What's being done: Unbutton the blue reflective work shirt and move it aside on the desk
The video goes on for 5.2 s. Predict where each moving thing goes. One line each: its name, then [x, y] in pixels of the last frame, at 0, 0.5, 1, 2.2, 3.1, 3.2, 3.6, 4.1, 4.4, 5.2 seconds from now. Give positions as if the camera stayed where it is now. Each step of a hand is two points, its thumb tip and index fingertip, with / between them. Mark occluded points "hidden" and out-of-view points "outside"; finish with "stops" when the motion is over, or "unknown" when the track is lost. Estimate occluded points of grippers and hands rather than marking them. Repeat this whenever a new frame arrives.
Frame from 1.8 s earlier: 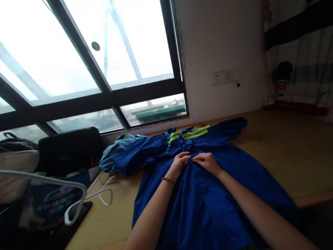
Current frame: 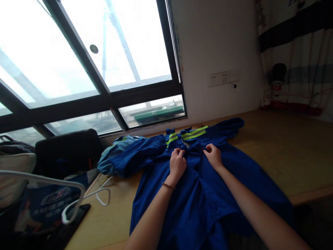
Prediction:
left hand: [185, 159]/[186, 155] [203, 173]/[194, 175] unknown
right hand: [204, 149]/[206, 150] [203, 150]/[204, 148] [189, 164]/[187, 164] [195, 169]/[188, 167] [215, 149]/[212, 148] [215, 149]/[212, 148] [202, 144]/[197, 142] [192, 159]/[191, 160] [191, 159]/[192, 160] [190, 160]/[187, 162]

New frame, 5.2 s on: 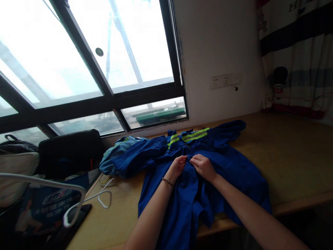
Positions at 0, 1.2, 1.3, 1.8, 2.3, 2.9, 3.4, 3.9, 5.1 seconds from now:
blue reflective work shirt: [194, 178] [195, 177] [195, 177] [198, 178] [170, 167] [132, 152] stops
left hand: [186, 157]/[182, 161] [176, 153]/[174, 150] [177, 155]/[171, 151] [199, 171]/[191, 150] unknown
right hand: [192, 162]/[189, 164] [219, 144]/[220, 143] [218, 147]/[218, 144] [198, 159]/[192, 159] [216, 143]/[210, 141] [217, 150]/[212, 152] [214, 154]/[210, 156] stops

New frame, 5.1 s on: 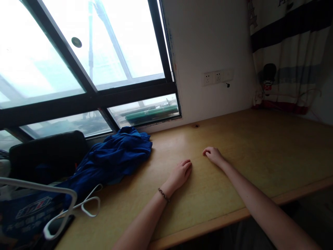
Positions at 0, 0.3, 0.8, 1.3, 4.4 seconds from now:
blue reflective work shirt: [114, 158] [114, 158] [114, 158] hidden [209, 194]
left hand: [191, 169]/[194, 165] [191, 169]/[194, 165] [136, 153]/[117, 151] unknown
right hand: [207, 153]/[203, 155] [207, 153]/[203, 155] [207, 153]/[203, 155] [206, 152]/[203, 154] [255, 155]/[252, 149]

